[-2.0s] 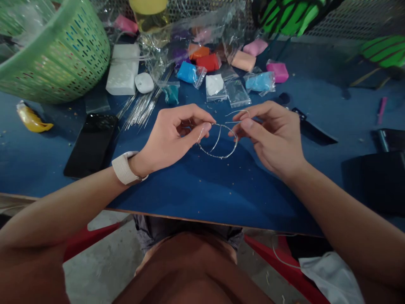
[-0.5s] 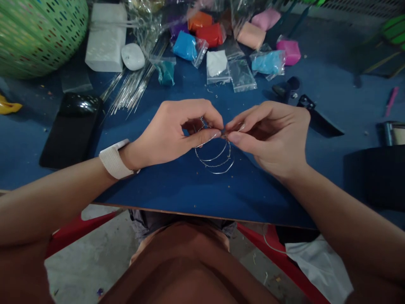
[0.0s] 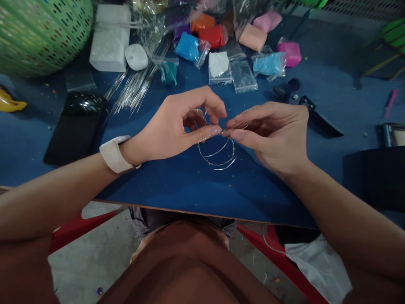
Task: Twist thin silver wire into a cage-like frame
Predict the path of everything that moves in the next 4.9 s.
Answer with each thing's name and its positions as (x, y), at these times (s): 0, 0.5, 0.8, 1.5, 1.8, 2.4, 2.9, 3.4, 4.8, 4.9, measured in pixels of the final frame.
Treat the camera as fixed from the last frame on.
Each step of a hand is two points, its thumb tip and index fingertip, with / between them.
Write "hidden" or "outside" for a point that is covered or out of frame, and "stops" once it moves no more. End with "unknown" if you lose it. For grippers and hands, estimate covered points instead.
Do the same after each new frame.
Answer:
silver wire cage frame: (216, 144) (224, 137) (218, 133) (212, 130) (211, 131) (226, 124) (226, 123) (218, 128) (215, 146) (216, 147)
left hand: (219, 127)/(224, 120) (200, 116)/(198, 117) (205, 127)/(208, 123) (217, 119)/(222, 127) (216, 120)/(219, 128) (215, 120)/(218, 105) (223, 120)/(232, 125) (219, 126)/(242, 116) (213, 140)/(202, 147) (213, 139)/(202, 148)
right hand: (223, 138)/(235, 120) (222, 131)/(232, 117) (223, 131)/(234, 116) (225, 131)/(233, 126) (225, 134)/(234, 130) (229, 132)/(252, 132) (234, 130)/(255, 128) (221, 147)/(243, 135) (223, 152)/(229, 134) (223, 154)/(229, 135)

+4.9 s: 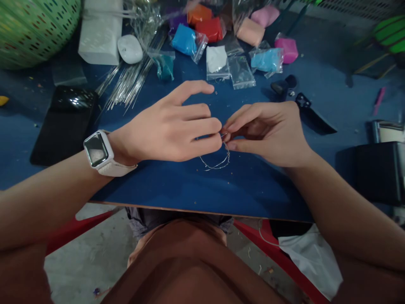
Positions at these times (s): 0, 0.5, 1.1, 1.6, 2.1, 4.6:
silver wire cage frame: (215, 144) (215, 151) (217, 147) (215, 147) (213, 145) (195, 142)
left hand: (212, 137)/(201, 145) (215, 138)/(216, 143) (223, 126)/(218, 134) (217, 127)/(216, 135) (211, 130)/(210, 137) (193, 106)/(193, 107)
right hand: (223, 151)/(229, 132) (222, 149)/(232, 130) (218, 139)/(234, 126) (221, 140)/(224, 130) (217, 146)/(223, 128) (245, 168)/(235, 155)

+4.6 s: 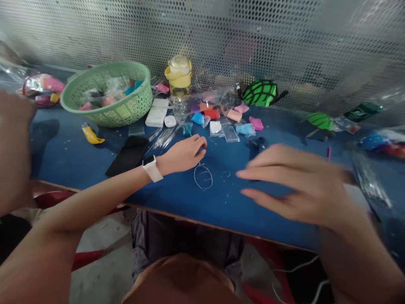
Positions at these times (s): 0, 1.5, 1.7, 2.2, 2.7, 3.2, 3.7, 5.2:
silver wire cage frame: (202, 173) (210, 162) (216, 156) (209, 162) (209, 166) stops
left hand: (203, 151)/(202, 152) (216, 162)/(217, 153) (210, 151)/(211, 136) (222, 159)/(213, 160) (225, 162)/(217, 164) (227, 163)/(218, 163) (224, 162)/(217, 163) (226, 165)/(215, 163)
right hand: (230, 184)/(225, 177) (214, 161)/(218, 163) (221, 157)/(223, 161) (215, 166)/(218, 168) (222, 161)/(219, 164) (218, 165)/(216, 167) stops

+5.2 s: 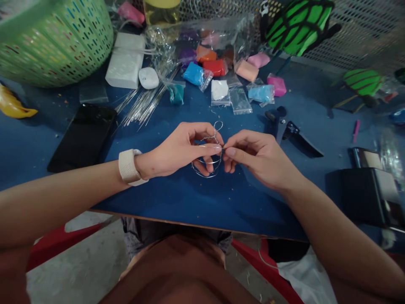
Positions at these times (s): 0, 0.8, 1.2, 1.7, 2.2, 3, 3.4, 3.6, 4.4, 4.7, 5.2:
left hand: (241, 153)/(220, 147) (223, 144)/(219, 146) (232, 148)/(220, 146) (233, 149)/(220, 149) (222, 150)/(221, 150) (221, 157)/(227, 135) (220, 156)/(228, 137) (220, 156)/(229, 133) (227, 148)/(228, 119) (228, 148)/(228, 119) (226, 149)/(229, 128)
right hand: (221, 153)/(223, 152) (222, 147)/(224, 146) (223, 152)/(226, 150) (216, 162)/(224, 160) (216, 159)/(226, 158) (215, 157)/(228, 160) (217, 157)/(228, 161) (216, 155)/(228, 160) (219, 148)/(223, 148) (226, 148)/(225, 152) (226, 147)/(221, 153)

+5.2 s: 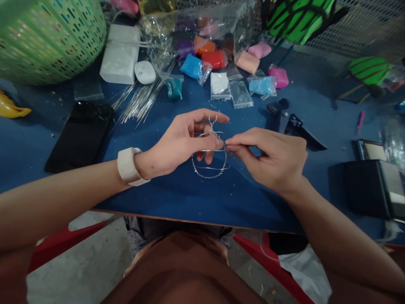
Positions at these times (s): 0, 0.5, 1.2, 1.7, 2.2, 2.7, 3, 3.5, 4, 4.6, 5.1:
silver wire cage frame: (209, 154) (214, 150) (212, 147) (238, 148) (228, 151) (226, 154) (228, 155) (231, 148) (231, 146) (230, 154) (228, 153)
left hand: (227, 145)/(230, 122) (232, 147)/(229, 126) (222, 140)/(222, 119) (216, 131)/(224, 132) (219, 146)/(225, 145) (225, 144)/(215, 144) (227, 142)/(215, 149) (225, 138)/(225, 143) (222, 138)/(225, 140) (223, 141)/(225, 144) (222, 144)/(228, 137)
right hand: (227, 142)/(222, 149) (233, 143)/(224, 149) (220, 142)/(226, 145) (234, 136)/(234, 140) (224, 150)/(228, 148) (228, 140)/(230, 142) (230, 138)/(231, 140) (232, 136)/(229, 138) (228, 137)/(229, 135) (230, 138)/(225, 139) (226, 140)/(225, 140)

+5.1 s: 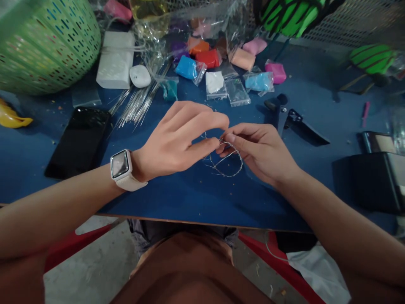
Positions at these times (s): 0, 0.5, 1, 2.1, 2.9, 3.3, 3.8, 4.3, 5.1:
silver wire cage frame: (224, 152) (227, 152) (230, 153) (224, 157) (228, 148) (229, 134) (210, 142) (209, 147) (209, 150)
left hand: (218, 144)/(224, 136) (222, 135)/(222, 140) (229, 145)/(225, 138) (216, 147)/(217, 148) (214, 118)/(212, 120) (220, 124)/(220, 137) (235, 139)/(211, 139) (238, 143)/(222, 145) (233, 141)/(222, 143)
right hand: (221, 140)/(221, 140) (225, 132)/(225, 135) (226, 134)/(226, 135) (221, 146)/(225, 140) (233, 132)/(235, 132) (240, 125)/(243, 127) (229, 137)/(223, 142) (230, 142)/(219, 147) (230, 143)/(222, 148)

